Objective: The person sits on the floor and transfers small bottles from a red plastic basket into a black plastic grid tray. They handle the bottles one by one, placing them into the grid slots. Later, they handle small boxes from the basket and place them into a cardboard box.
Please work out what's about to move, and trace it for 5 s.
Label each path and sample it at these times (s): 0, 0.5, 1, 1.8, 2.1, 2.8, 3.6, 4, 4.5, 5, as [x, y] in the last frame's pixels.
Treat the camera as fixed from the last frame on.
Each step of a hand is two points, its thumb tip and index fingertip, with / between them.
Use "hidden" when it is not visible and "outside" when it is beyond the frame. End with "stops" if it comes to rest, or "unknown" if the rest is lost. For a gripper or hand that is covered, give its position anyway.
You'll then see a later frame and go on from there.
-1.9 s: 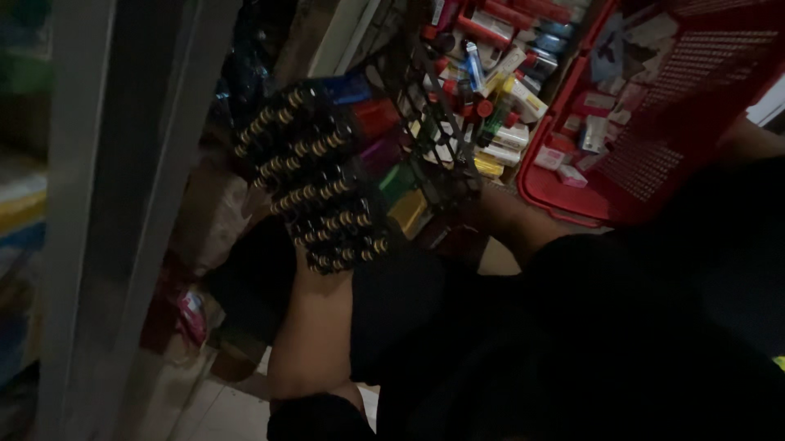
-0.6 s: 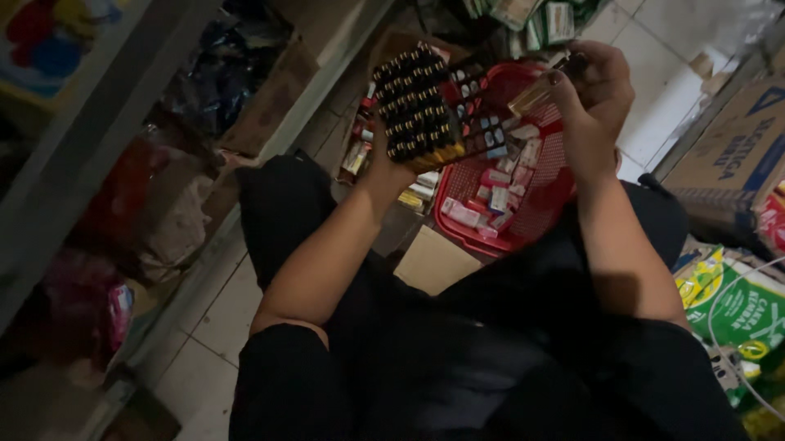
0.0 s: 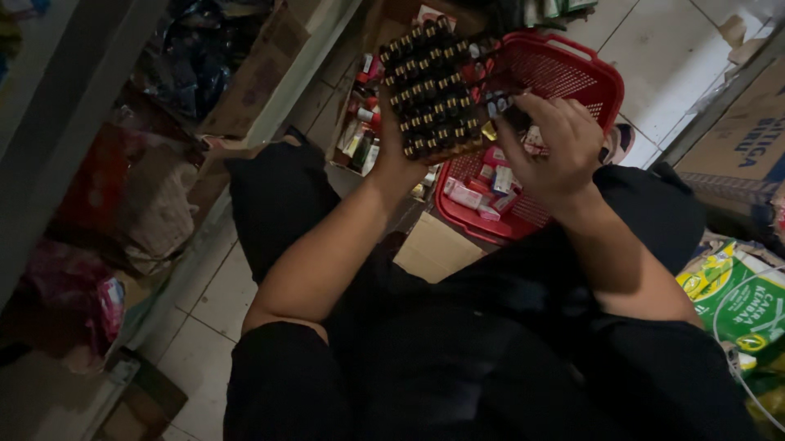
black grid tray of lighters: [444, 88] [445, 86] [440, 86] [426, 91] [409, 87] [375, 82] [383, 80] [404, 83] [413, 97] [414, 92]
yellow lighter: [505, 124] [510, 109] [501, 114] [462, 118] hidden hidden hidden hidden hidden hidden
yellow lighter: hidden hidden hidden hidden hidden hidden hidden [536, 82] [530, 118] [500, 129]
left hand: [386, 79]/[442, 73] [387, 76]/[432, 70] [384, 79]/[430, 66] [360, 78]/[402, 61] [345, 75]/[382, 53] [354, 101]/[320, 50] [311, 75]/[358, 54] [343, 83]/[385, 73] [361, 98]/[393, 94] [357, 99]/[393, 95]
right hand: [503, 114]/[522, 93] [507, 101]/[529, 81] [498, 103]/[518, 88] [479, 123]/[464, 82] [488, 105]/[503, 72] [415, 132]/[411, 123] [471, 67]/[465, 50] [541, 85]/[534, 44] [512, 119]/[517, 108] [476, 131]/[493, 117]

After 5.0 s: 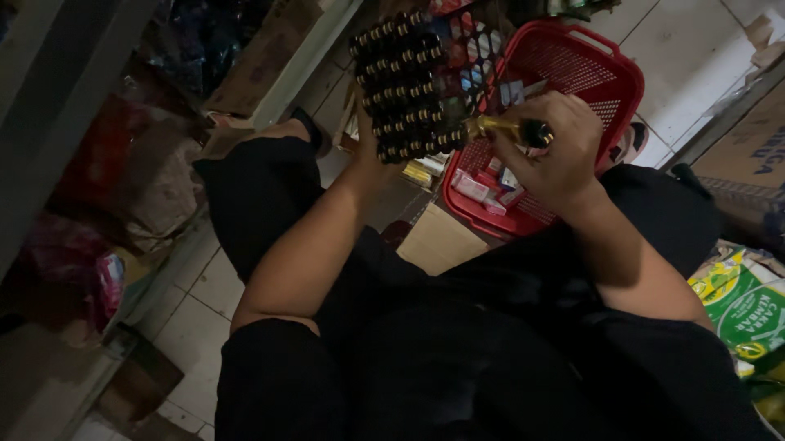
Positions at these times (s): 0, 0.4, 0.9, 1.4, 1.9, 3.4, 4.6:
black grid tray of lighters: [427, 83] [434, 99] [433, 98] [429, 97] [384, 82] [429, 114] [441, 114]
yellow lighter: [515, 129] [506, 156] [497, 153] [478, 147] hidden hidden hidden
green lighter: hidden hidden hidden hidden hidden [571, 55] [478, 122]
left hand: [368, 88]/[405, 85] [373, 90]/[410, 88] [374, 88]/[416, 84] [363, 76]/[407, 66] [311, 68]/[357, 50] [359, 69]/[396, 71] [379, 79]/[405, 70]
right hand: [490, 128]/[510, 115] [489, 137]/[499, 134] [487, 171]/[490, 134] [474, 157]/[486, 125] [451, 109]/[458, 104] [596, 81]/[609, 57] [488, 127]/[487, 100]

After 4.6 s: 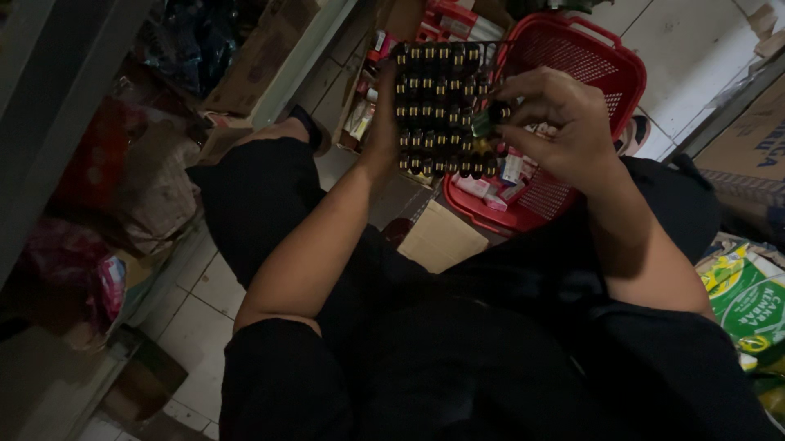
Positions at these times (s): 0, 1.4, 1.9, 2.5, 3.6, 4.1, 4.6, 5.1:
black grid tray of lighters: [449, 108] [453, 112] [453, 110] [439, 93] [380, 74] [379, 46] [373, 56] [419, 48]
green lighter: [491, 118] [500, 117] [490, 119] [466, 121] hidden hidden hidden hidden
left hand: [386, 72]/[412, 62] [387, 70]/[428, 67] [390, 70]/[427, 63] [377, 69]/[418, 58] [295, 59]/[339, 36] [308, 49]/[349, 34] [305, 36]/[356, 28] [320, 37]/[369, 13]
right hand: [500, 123]/[501, 95] [516, 110]/[518, 88] [504, 118]/[506, 93] [500, 122]/[465, 121] [368, 154]/[364, 144] [350, 134]/[345, 107] [396, 125]/[383, 111] [372, 138]/[370, 114]

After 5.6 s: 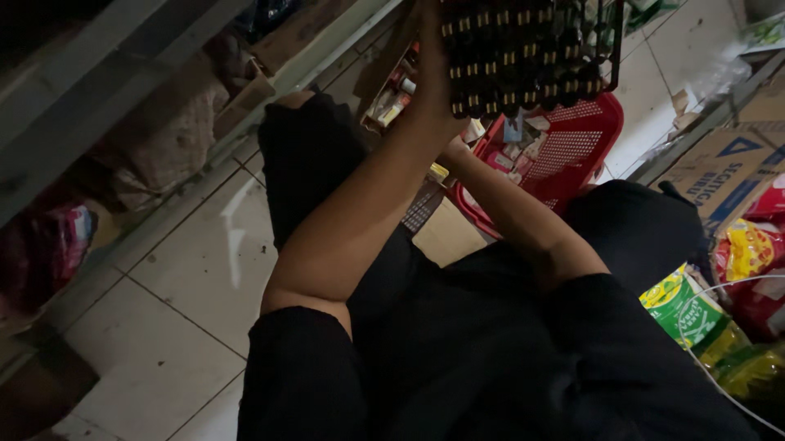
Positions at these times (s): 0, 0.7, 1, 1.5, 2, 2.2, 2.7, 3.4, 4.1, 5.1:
black grid tray of lighters: [527, 55] [496, 75] [497, 96] [518, 124] [534, 133] [529, 125] [525, 124] [522, 113] [532, 103] [497, 87]
green lighter: hidden [596, 73] [694, 91] [640, 161] [639, 172] [629, 157] [618, 161] [604, 154] hidden hidden
left hand: [435, 15]/[482, 3] [428, 40]/[476, 43] [436, 59]/[471, 68] [479, 64]/[506, 83] [494, 67]/[528, 84] [486, 71]/[513, 86] [496, 59]/[526, 75] [490, 57]/[523, 65] [492, 53]/[531, 66] [418, 36]/[467, 35]
right hand: [399, 129]/[403, 97] [600, 92]/[610, 73] [699, 113]/[715, 92] [642, 171]/[664, 160] [628, 177]/[645, 169] [617, 173]/[637, 155] [604, 182]/[614, 142] [618, 165]/[615, 139] [628, 145]/[644, 116] [451, 153]/[446, 142]

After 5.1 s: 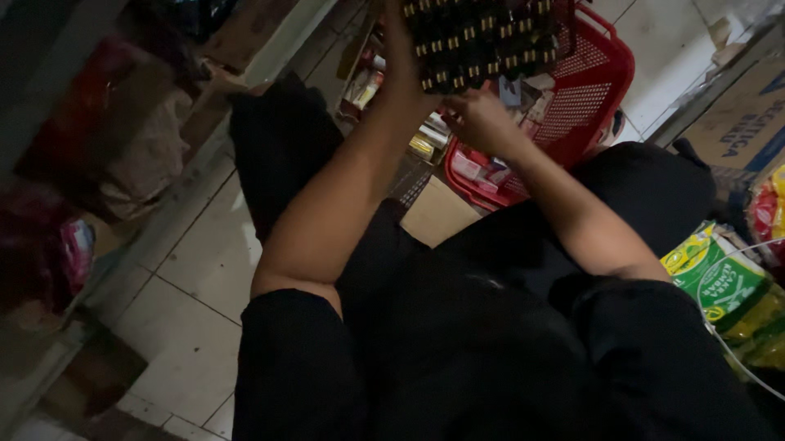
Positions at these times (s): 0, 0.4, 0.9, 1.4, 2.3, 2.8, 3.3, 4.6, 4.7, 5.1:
black grid tray of lighters: [486, 40] [477, 17] [483, 10] [477, 31] outside outside outside outside outside outside
yellow lighter: hidden hidden [566, 56] [587, 105] [548, 44] hidden hidden hidden hidden hidden
right hand: [447, 117]/[442, 106] [411, 133]/[409, 122] [546, 83]/[551, 68] [613, 106]/[650, 92] [554, 74]/[568, 26] [554, 63]/[587, 12] [505, 79]/[509, 56] [434, 33]/[444, 13] [456, 34]/[470, 13] [531, 19]/[521, 9]

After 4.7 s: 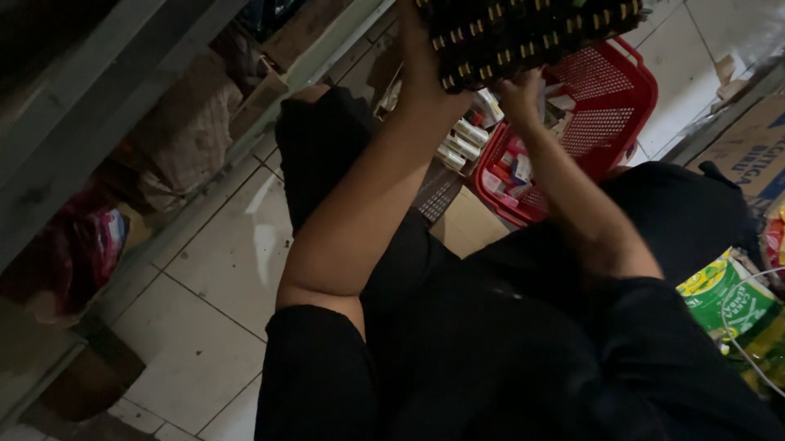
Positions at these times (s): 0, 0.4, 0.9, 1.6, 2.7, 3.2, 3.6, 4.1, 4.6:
black grid tray of lighters: [527, 32] [516, 40] [522, 39] [540, 36] [545, 83] [532, 113] [529, 121] [539, 130] [539, 122]
red lighter: hidden hidden hidden hidden [729, 85] [686, 120] [666, 154] [639, 147] [645, 142]
blue lighter: hidden hidden hidden hidden [754, 115] [734, 139] [720, 166] [673, 164] [669, 153]
left hand: outside [419, 3]/outside [440, 13]/outside [498, 62]/outside [499, 39]/[535, 52] [493, 46]/[521, 63] [492, 51]/[525, 68] [519, 55]/[531, 73] [517, 47]/[526, 61]
right hand: [498, 74]/[513, 56] [583, 71]/[573, 61] [450, 122]/[449, 104] [463, 60]/[458, 55] [727, 112]/[735, 71] [698, 147]/[707, 114] [681, 173]/[691, 147] [645, 163]/[657, 147] [630, 157]/[647, 129]

